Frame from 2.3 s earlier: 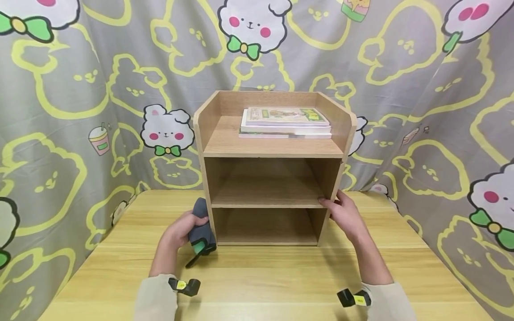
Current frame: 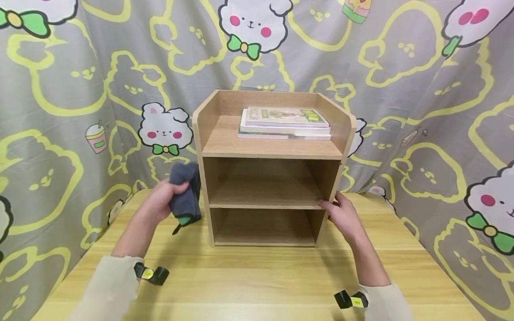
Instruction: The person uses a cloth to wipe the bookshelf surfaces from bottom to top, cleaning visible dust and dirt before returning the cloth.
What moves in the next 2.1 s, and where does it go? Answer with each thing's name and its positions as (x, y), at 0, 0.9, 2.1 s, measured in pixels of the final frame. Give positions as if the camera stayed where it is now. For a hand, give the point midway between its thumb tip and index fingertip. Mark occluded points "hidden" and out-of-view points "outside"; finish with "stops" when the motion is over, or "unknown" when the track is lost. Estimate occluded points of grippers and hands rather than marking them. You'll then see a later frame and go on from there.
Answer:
dark blue-gray cleaning cloth: (186, 193) (201, 231) (184, 149)
left hand: (190, 184) (208, 222) (194, 138)

